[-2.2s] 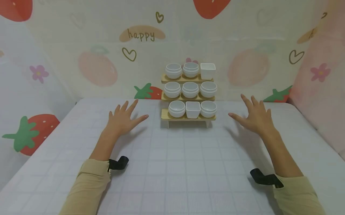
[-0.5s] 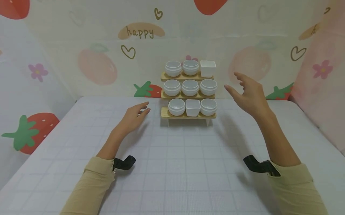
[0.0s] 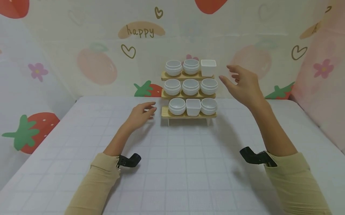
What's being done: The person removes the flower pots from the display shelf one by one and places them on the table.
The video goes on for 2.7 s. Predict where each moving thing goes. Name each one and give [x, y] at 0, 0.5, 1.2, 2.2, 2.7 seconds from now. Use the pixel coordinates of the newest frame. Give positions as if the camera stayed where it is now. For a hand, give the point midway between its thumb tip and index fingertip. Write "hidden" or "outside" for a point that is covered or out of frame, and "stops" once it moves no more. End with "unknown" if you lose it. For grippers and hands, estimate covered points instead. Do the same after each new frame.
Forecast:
right hand: [218, 75] [211, 71] [201, 65] [191, 63] [184, 61]

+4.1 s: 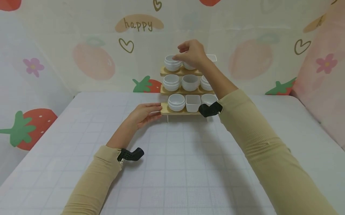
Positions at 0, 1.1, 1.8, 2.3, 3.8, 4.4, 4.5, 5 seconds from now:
right hand: [174, 57] [168, 60] [167, 62] [167, 61] [165, 64] [167, 67] stops

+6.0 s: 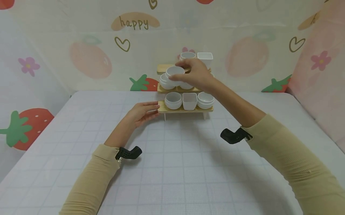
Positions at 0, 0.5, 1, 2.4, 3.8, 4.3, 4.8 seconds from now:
round white ceramic flower pot: [175, 76] [177, 82] [178, 85] [175, 100] [167, 117] [167, 121] [166, 125]
right hand: [171, 74] [173, 80] [173, 84] [171, 98] [163, 114] [164, 118] [163, 121]

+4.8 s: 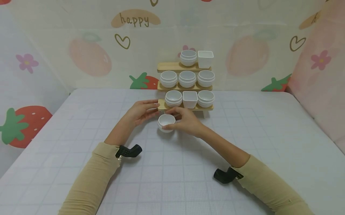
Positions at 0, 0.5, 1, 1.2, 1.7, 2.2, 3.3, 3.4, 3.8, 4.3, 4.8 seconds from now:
right hand: [164, 119] [163, 122] [163, 124] [163, 124] [163, 124] [166, 123] [174, 116] [174, 115] [178, 109] [183, 103] [187, 95]

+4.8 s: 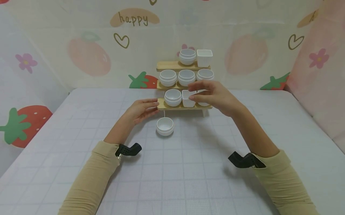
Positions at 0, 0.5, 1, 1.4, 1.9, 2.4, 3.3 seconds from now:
right hand: [187, 94] [190, 88] [193, 84] [192, 82] [192, 75] [192, 68] unknown

